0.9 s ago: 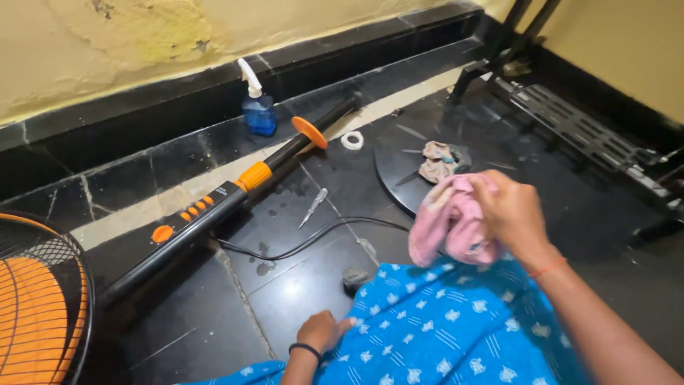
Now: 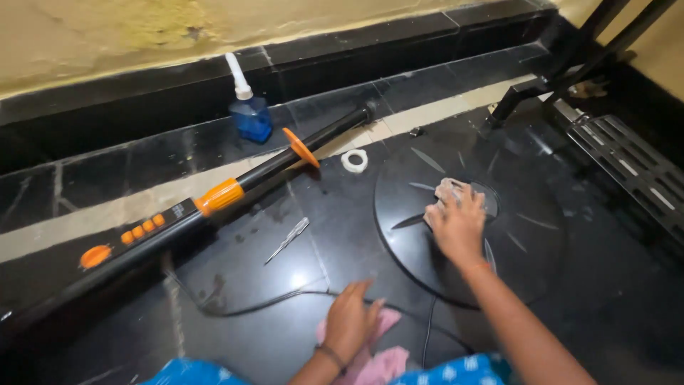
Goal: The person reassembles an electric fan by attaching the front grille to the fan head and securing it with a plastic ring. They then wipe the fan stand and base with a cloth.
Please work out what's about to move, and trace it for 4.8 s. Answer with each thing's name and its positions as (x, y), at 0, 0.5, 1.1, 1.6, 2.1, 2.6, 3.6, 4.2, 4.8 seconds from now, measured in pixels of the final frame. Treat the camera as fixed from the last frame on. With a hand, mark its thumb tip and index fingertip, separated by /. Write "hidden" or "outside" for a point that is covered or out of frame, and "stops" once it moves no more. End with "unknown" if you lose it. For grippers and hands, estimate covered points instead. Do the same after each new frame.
beige rag: (453, 195) (381, 167) (422, 164) (494, 151) (484, 159) (392, 262) (464, 184) (464, 218) (448, 168)
left hand: (382, 301)/(372, 277) (409, 288)/(375, 226) (410, 287)/(375, 222) (407, 286)/(372, 222) (404, 286)/(370, 221) (356, 248)/(336, 221) (409, 284)/(383, 237) (407, 288)/(380, 239) (402, 297)/(374, 245)
right hand: (431, 211)/(446, 189) (379, 174)/(383, 152) (424, 182)/(428, 165) (479, 152)/(491, 145) (473, 160)/(491, 154) (406, 283)/(391, 254) (449, 203)/(476, 179) (456, 244)/(461, 215) (417, 164)/(416, 154)

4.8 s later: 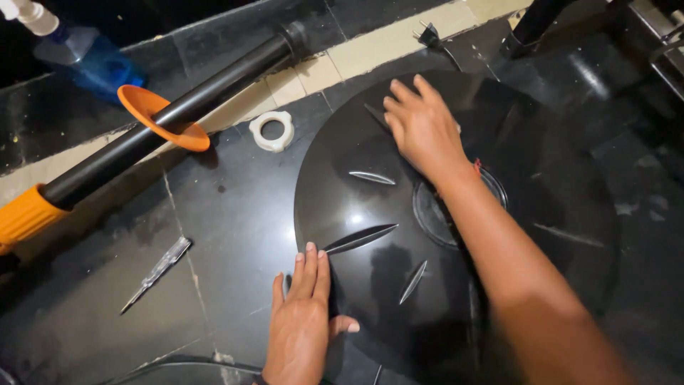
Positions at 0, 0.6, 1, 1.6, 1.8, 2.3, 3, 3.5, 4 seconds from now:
beige rag: (440, 124) (508, 280) (582, 153) (559, 313) (473, 360) (325, 273) (385, 220) (530, 112) (379, 293)
left hand: (355, 327)/(318, 251) (358, 323)/(320, 250) (352, 321)/(314, 249) (355, 315)/(319, 244) (360, 310)/(324, 242) (298, 265)/(275, 234) (313, 260)/(299, 234) outside/(312, 351) outside/(291, 381)
right hand: (390, 120)/(389, 105) (512, 286)/(508, 257) (581, 156)/(593, 136) (542, 326)/(545, 289) (474, 369)/(461, 339) (325, 293)/(308, 266) (376, 232)/(373, 191) (523, 114)/(535, 94) (387, 297)/(375, 264)

